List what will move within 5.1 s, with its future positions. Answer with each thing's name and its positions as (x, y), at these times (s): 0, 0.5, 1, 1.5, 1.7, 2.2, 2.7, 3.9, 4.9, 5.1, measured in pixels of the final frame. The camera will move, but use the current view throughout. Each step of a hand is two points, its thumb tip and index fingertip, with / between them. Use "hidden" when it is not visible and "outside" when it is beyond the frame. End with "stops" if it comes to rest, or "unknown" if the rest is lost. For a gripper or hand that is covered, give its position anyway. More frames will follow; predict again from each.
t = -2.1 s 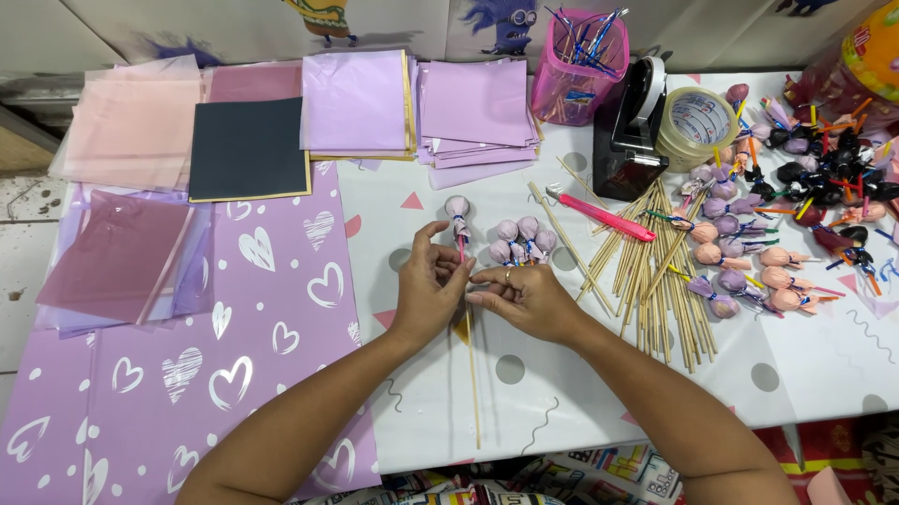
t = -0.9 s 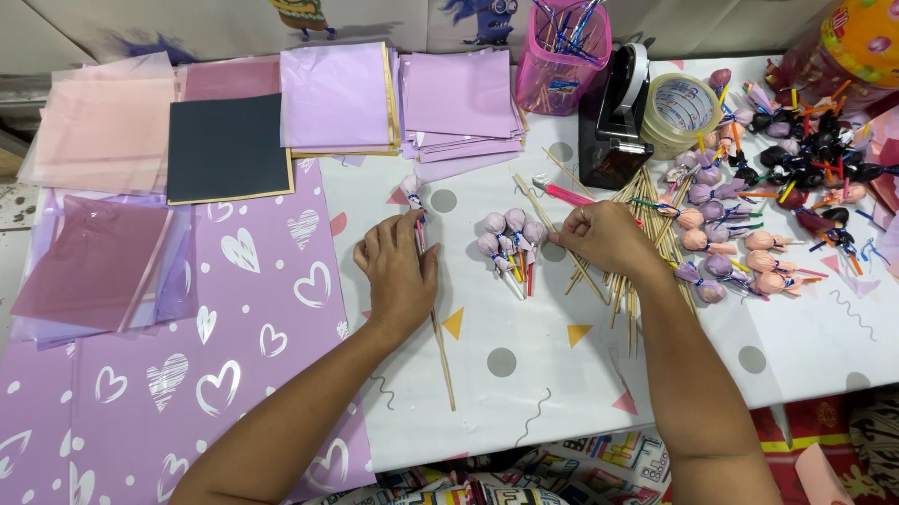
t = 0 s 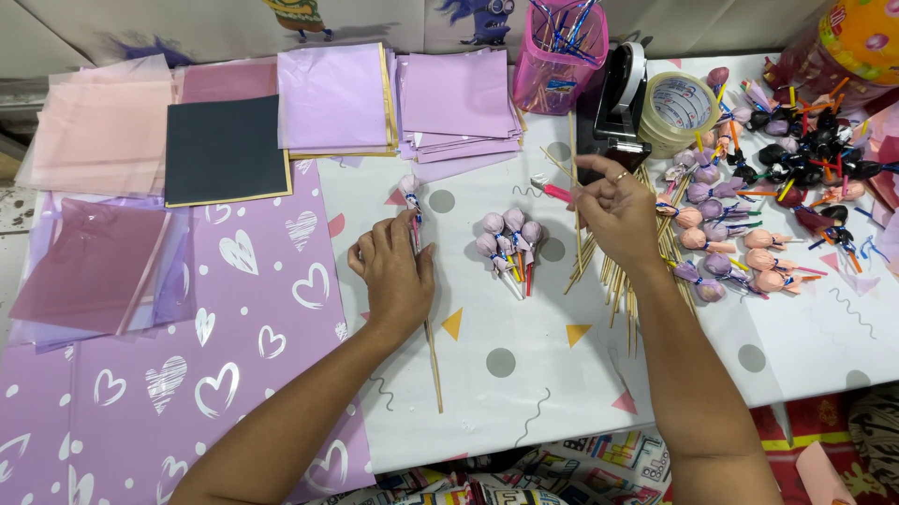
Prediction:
purple lollipop with white stick: (496, 258) (496, 258) (496, 258) (460, 273) (455, 264) (431, 247) (430, 247) (448, 260) (445, 277) (445, 278)
bamboo skewer: (575, 189) (570, 203) (499, 258) (490, 275) (503, 255) (531, 222) (530, 223) (555, 244) (551, 263) (552, 264)
left hand: (425, 247)/(412, 215) (444, 251)/(433, 218) (434, 251)/(434, 222) (481, 288)/(478, 247) (468, 267)/(471, 250) (446, 248)/(451, 235) (444, 246)/(450, 235) (453, 255)/(455, 259) (449, 264)/(455, 274) (448, 264)/(456, 275)
right hand: (580, 195)/(577, 162) (577, 188)/(573, 185) (496, 279)/(505, 258) (487, 267)/(485, 260) (487, 274)/(489, 239) (529, 219)/(536, 215) (530, 218)/(541, 216) (494, 249)/(494, 252) (480, 262)/(490, 267) (482, 263)/(494, 273)

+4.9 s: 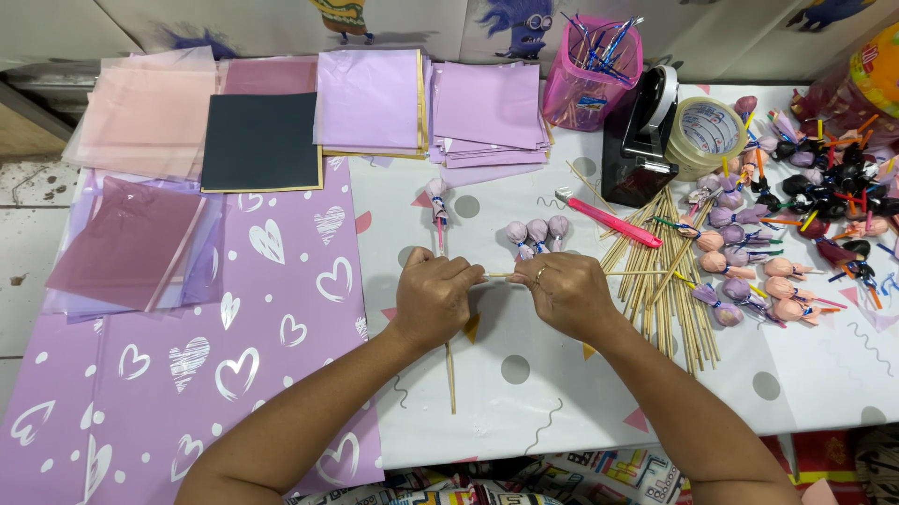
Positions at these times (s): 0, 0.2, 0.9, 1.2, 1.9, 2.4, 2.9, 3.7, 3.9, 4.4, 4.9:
purple lollipop with white stick: (480, 278) (481, 279) hidden hidden hidden (480, 274) (489, 278) (479, 256) stops
bamboo skewer: (579, 274) (579, 275) (586, 275) (588, 255) (586, 257) (586, 268) (586, 280) (562, 194) (556, 192) (563, 196) (565, 196)
left hand: (476, 267)/(481, 278) (475, 268)/(482, 279) (479, 270)/(488, 274) (479, 258)/(487, 260) (478, 262)/(486, 268) (473, 266)/(479, 275) (475, 269)/(483, 279) (474, 259)/(476, 259) stops
right hand: (508, 268)/(516, 274) (509, 269)/(519, 280) (511, 268)/(524, 283) (523, 259)/(532, 259) (521, 261)/(533, 260) (509, 271)/(523, 271) (515, 269)/(527, 286) (625, 195)/(643, 182) (690, 166)/(687, 159) (669, 152)/(663, 154) (669, 154)/(671, 159)

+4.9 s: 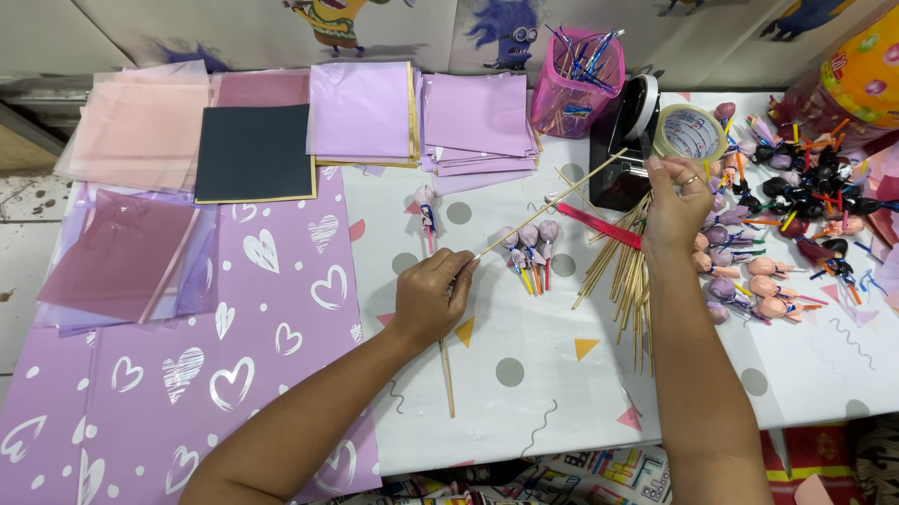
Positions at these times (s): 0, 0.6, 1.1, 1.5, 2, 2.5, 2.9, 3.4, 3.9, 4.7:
purple lollipop with white stick: (473, 260) (473, 257) (472, 257) (473, 256) (464, 252) (462, 257) (462, 258) (466, 254) (463, 253) (486, 287)
bamboo skewer: (553, 201) (551, 199) (550, 197) (551, 195) (537, 184) (539, 184) (539, 183) (540, 182) (540, 177) (594, 221)
strip of clear tape: (639, 168) (647, 200) (620, 210) (613, 213) (550, 232) (489, 259) (485, 254) (485, 256) (484, 254) (501, 276)
left hand: (471, 263)/(472, 261) (470, 262)/(470, 260) (469, 262)/(470, 260) (469, 260)/(469, 258) (465, 254)/(465, 255) (465, 262)/(463, 233) (465, 262)/(470, 237) (464, 260)/(472, 242) (462, 257)/(470, 243) (492, 286)/(498, 283)
right hand: (653, 158)/(655, 163) (650, 198)/(652, 204) (627, 202)/(625, 210) (626, 203)/(620, 209) (567, 226)/(560, 232) (505, 264)/(503, 269) (500, 264)/(498, 271) (499, 262)/(498, 269) (499, 262)/(498, 270) (501, 258)/(500, 261)

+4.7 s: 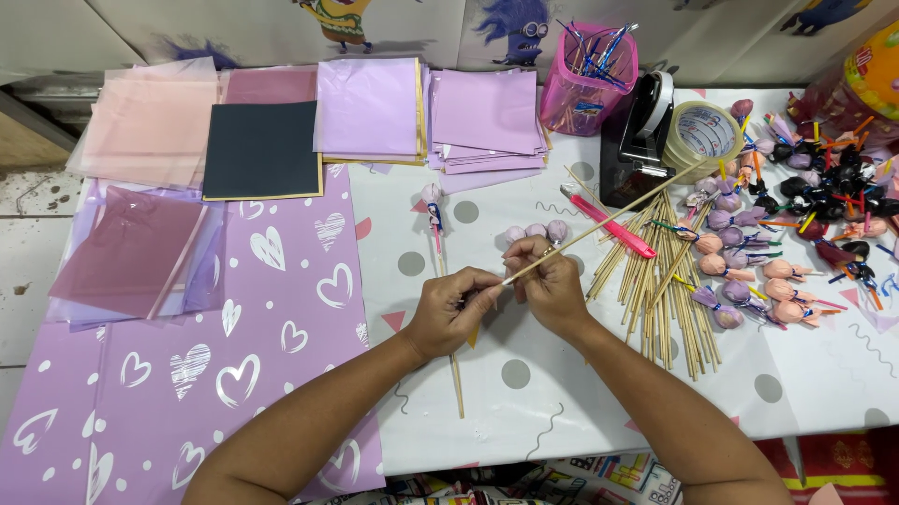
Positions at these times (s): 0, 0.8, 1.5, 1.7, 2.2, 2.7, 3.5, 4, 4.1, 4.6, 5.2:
purple lollipop with white stick: (492, 288) (507, 303) (493, 263) (494, 264) (494, 279) (497, 280) (478, 292) (498, 284) (482, 291) (483, 285) (494, 284)
bamboo skewer: (604, 222) (605, 249) (581, 203) (584, 202) (589, 200) (586, 189) (604, 191) (600, 191) (604, 194) (615, 214) (623, 220)
left hand: (498, 286)/(504, 284) (507, 303)/(523, 289) (476, 277)/(494, 262) (479, 277)/(493, 262) (492, 281)/(500, 276) (494, 285)/(501, 279) (507, 292)/(499, 272) (501, 288)/(503, 281) (506, 292)/(502, 276) (492, 280)/(497, 277) (490, 280)/(497, 286)
right hand: (508, 258)/(507, 261) (512, 268)/(503, 272) (500, 277)/(496, 250) (498, 271)/(498, 256) (506, 270)/(503, 254) (515, 266)/(509, 264) (520, 260)/(515, 260) (515, 263)/(513, 266) (518, 260)/(515, 264) (511, 269)/(506, 268) (514, 275)/(506, 262)

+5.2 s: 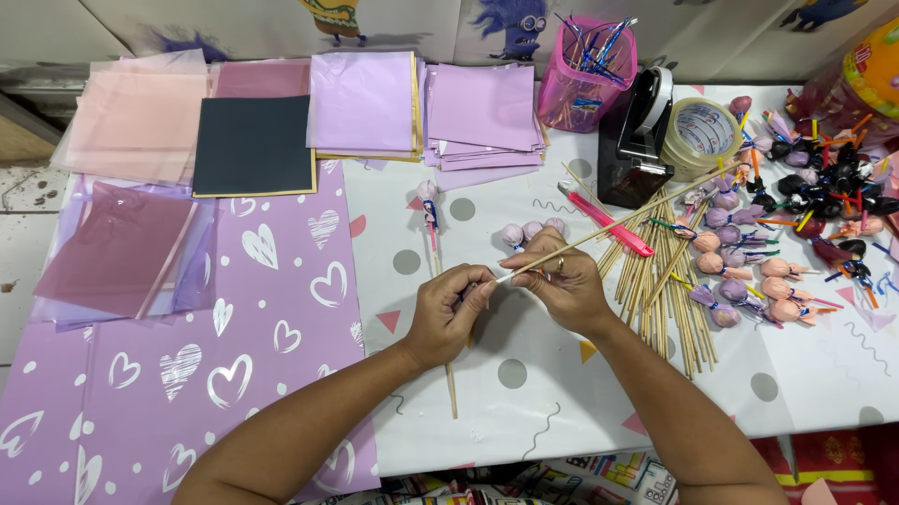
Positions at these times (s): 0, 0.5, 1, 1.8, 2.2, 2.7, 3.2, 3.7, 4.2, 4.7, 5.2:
purple lollipop with white stick: (492, 283) (476, 289) (495, 288) (480, 285) (479, 283) (483, 288) (480, 278) (481, 275) (483, 280) (473, 266) (442, 261)
bamboo skewer: (622, 219) (618, 212) (623, 225) (624, 214) (614, 212) (636, 220) (643, 229) (633, 212) (649, 234) (648, 254) (586, 341)
left hand: (487, 279)/(495, 285) (495, 285)/(495, 274) (492, 286)/(497, 294) (503, 287)/(497, 271) (485, 271)/(493, 286) (509, 299)/(504, 267) (492, 279)/(497, 270) (484, 274)/(493, 265) (486, 278)/(493, 270) (469, 268)/(474, 252) (439, 251)/(426, 223)
right hand: (512, 275)/(503, 261) (517, 264)/(512, 262) (517, 278)/(514, 273) (520, 262)/(521, 263) (532, 255)/(512, 245) (522, 262)/(529, 268) (524, 264)/(521, 259) (524, 269)/(533, 235) (528, 266)/(532, 252) (519, 275)/(528, 251) (543, 327)/(521, 296)

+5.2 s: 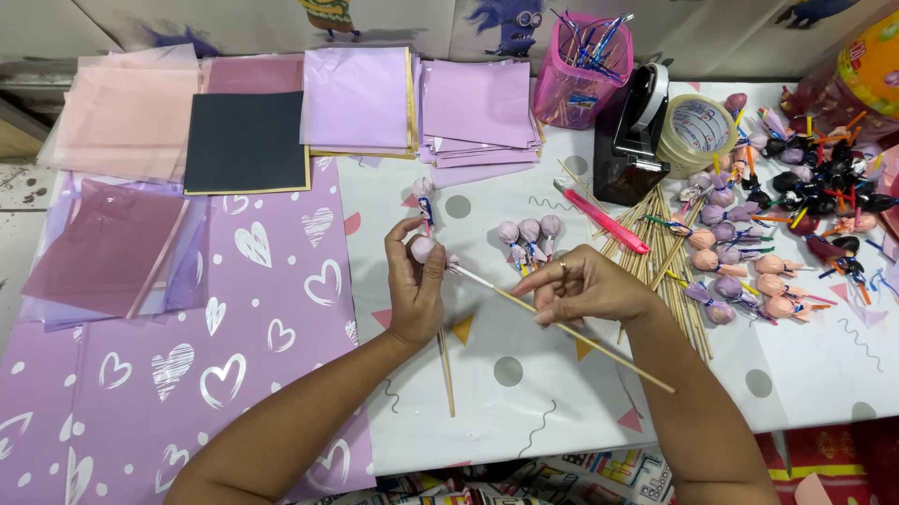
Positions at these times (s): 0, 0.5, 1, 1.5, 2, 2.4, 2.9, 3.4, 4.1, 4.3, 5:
purple lollipop with pink stick on a skewer: (427, 219) (427, 219) (406, 224) stops
purple lollipop with white stick: (438, 258) (455, 202) (426, 203) stops
bamboo skewer: (583, 338) (495, 326) (467, 344) stops
bamboo skewer: hidden hidden hidden hidden hidden (678, 253) (709, 261) (671, 225) (592, 209) (547, 227) (515, 268)
left hand: (435, 248)/(422, 219) (409, 243)/(398, 202) (468, 250)/(460, 215) (483, 260)/(483, 239) (486, 261)/(488, 238) (484, 262)/(486, 240) (485, 261)/(486, 242) (487, 260)/(485, 242) (490, 265)/(485, 243) (490, 266)/(486, 244) (520, 296)/(516, 247)
right hand: (540, 324)/(518, 293) (479, 296)/(476, 252) (462, 326)/(451, 292) (573, 215)/(579, 213) (673, 244)/(684, 255) (671, 253)/(678, 242) (706, 230)/(695, 235) (673, 226)/(678, 233) (585, 223)/(581, 207) (553, 244)/(555, 219) (529, 285)/(520, 230)

